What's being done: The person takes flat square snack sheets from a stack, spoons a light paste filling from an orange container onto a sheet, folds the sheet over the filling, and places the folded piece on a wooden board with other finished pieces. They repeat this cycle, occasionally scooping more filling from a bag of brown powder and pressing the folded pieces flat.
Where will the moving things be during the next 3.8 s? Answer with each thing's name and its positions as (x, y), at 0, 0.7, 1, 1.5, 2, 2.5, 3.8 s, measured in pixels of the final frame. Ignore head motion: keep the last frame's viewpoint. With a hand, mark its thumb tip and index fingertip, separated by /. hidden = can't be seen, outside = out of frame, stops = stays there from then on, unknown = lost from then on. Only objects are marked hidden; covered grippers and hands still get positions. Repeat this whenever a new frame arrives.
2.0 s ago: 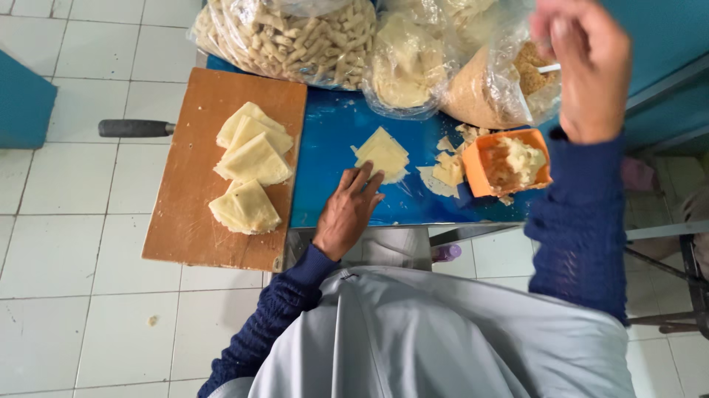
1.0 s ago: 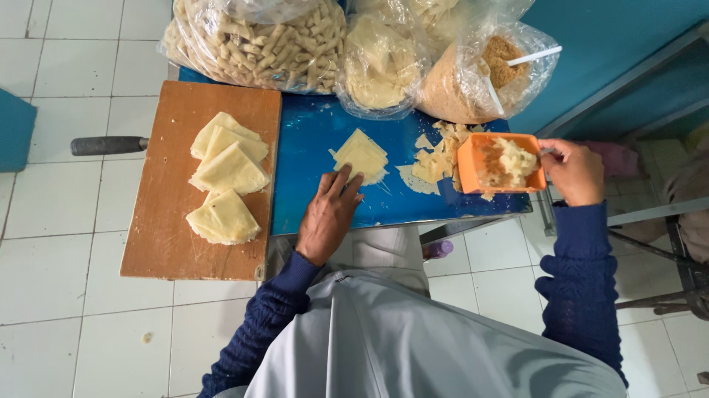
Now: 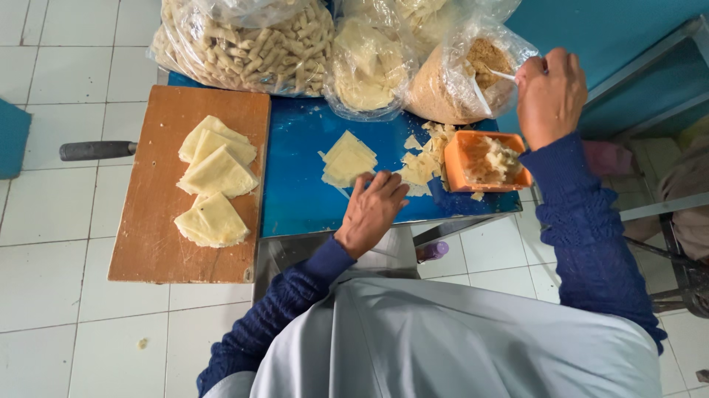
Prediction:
white plastic spoon: (502, 75) (511, 72) (501, 83) (519, 89) (518, 93) (384, 158) (500, 87)
left hand: (404, 205)/(404, 189) (382, 179)/(378, 166) (339, 177)/(331, 162) (340, 181)/(322, 162) (338, 180)/(324, 175) (339, 180)/(327, 176) (343, 172)/(341, 162)
right hand: (526, 69)/(525, 73) (532, 79)/(531, 84) (522, 81)/(521, 81) (540, 88)/(539, 86) (542, 95)/(540, 92) (417, 163)/(414, 159) (537, 114)/(531, 111)

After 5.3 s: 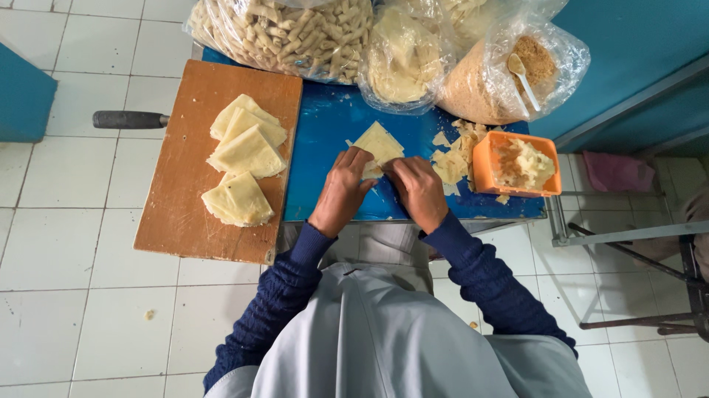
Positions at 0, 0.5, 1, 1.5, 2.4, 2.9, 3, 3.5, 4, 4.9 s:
white plastic spoon: (524, 81) (524, 81) (524, 81) (524, 81) (524, 81) (524, 81) (524, 81) (524, 81) (524, 85) (533, 102)
thin pastry sheet: (377, 149) (377, 149) (378, 149) (378, 149) (380, 139) (378, 134) (386, 124) hidden hidden hidden
left hand: (376, 183)/(374, 156) (371, 149)/(373, 149) (376, 160)/(373, 156) (374, 148)/(369, 147) (359, 194)/(375, 169) (367, 191)/(376, 171) (367, 191)/(376, 169) (370, 192)/(381, 170) (363, 181)/(369, 161) (355, 163)/(352, 164)
right hand: (389, 169)/(387, 165) (382, 154)/(378, 145) (376, 162)/(377, 155) (374, 158)/(377, 150) (396, 156)/(377, 128) (376, 139)/(366, 111) (381, 115)/(375, 92) (527, 12)/(517, 10) (536, 105)/(539, 100) (551, 116)/(549, 108)

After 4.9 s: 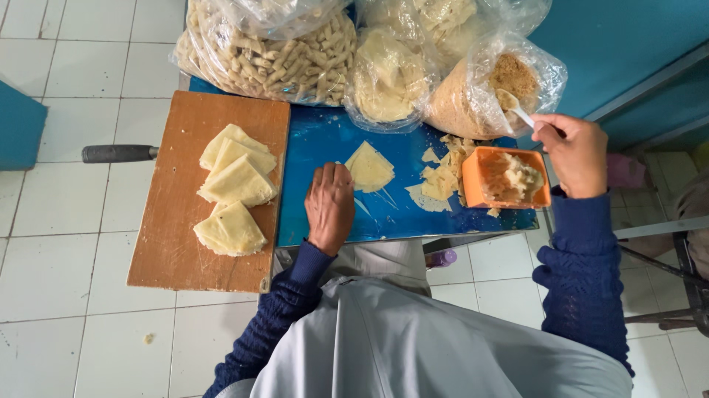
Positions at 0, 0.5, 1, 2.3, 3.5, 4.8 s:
white plastic spoon: (520, 112) (448, 145) (386, 175) (526, 102) (534, 107) (514, 103)
left hand: (347, 180)/(345, 181) (350, 182)/(345, 172) (354, 177)/(350, 167) (353, 174)/(352, 164) (364, 188)/(360, 164) (365, 161)/(363, 162)
right hand: (539, 125)/(535, 116) (478, 166)/(469, 152) (414, 188)/(399, 177) (545, 112)/(540, 103) (552, 139)/(546, 121) (371, 161)/(371, 155)

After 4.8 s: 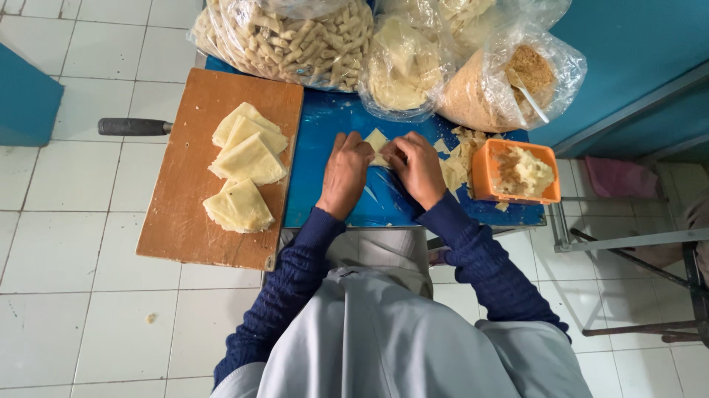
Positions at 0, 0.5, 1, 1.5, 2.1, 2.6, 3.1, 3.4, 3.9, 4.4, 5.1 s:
white plastic spoon: (528, 97) (528, 97) (528, 97) (528, 97) (528, 97) (528, 97) (529, 98) (530, 98) (543, 94) (531, 104) (547, 98)
thin pastry sheet: (377, 150) (375, 151) (377, 152) (376, 152) (373, 143) (377, 135) hidden hidden hidden hidden hidden
thin pastry sheet: hidden hidden hidden hidden (377, 156) (377, 156) (377, 156) (384, 154) (409, 148) (383, 176) (372, 178)
left hand: (374, 150)/(372, 152) (369, 160)/(376, 152) (374, 152)/(373, 147) (375, 145)/(372, 144) (370, 156)/(363, 134) (371, 152)/(360, 135) (369, 141)/(369, 129) (366, 145)/(373, 127) (401, 157)/(398, 137) (365, 184)/(367, 163) (354, 187)/(354, 163)
right hand: (381, 151)/(380, 145) (375, 160)/(376, 154) (370, 156)/(372, 150) (369, 154)/(372, 146) (383, 141)/(368, 114) (368, 128)/(358, 104) unknown

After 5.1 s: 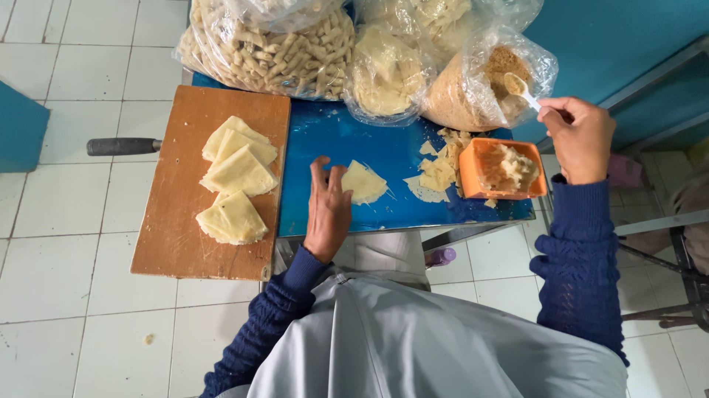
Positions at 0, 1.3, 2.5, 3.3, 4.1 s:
white plastic spoon: (527, 96) (448, 152) (506, 99) stops
left hand: (346, 193)/(345, 169) (338, 196)/(340, 189) (353, 189)/(352, 179) (357, 180)/(359, 179) (360, 183)/(357, 182)
right hand: (540, 109)/(536, 99) (478, 170)/(471, 162) (386, 197)/(378, 187) (374, 181)/(372, 176) (368, 185)/(367, 178)

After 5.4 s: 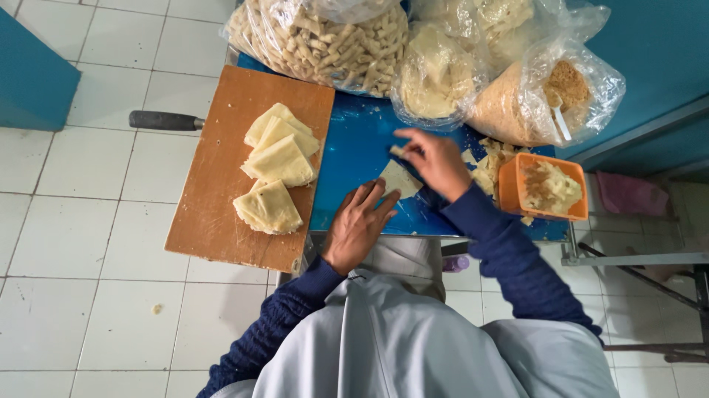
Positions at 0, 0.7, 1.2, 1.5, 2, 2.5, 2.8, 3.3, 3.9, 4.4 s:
white plastic spoon: (558, 115) (558, 115) (558, 115) (558, 115) (558, 115) (552, 109) (547, 109) (553, 88) (557, 117) (412, 185)
left hand: (393, 215)/(398, 190) (387, 212)/(392, 194) (384, 210)/(390, 192) (386, 212)/(393, 193) (388, 212)/(395, 192) (381, 210)/(392, 191) (377, 210)/(389, 189) (373, 204)/(375, 183) (368, 193)/(365, 190) (373, 189)/(368, 184)
right hand: (396, 146)/(392, 127) (530, 208)/(536, 190) (506, 217)/(515, 209) (453, 198)/(438, 179) (439, 176)/(413, 157) (554, 128)/(567, 118) (558, 132)/(562, 119) (561, 97)/(560, 90) (566, 146)/(565, 133) (435, 197)/(426, 187)

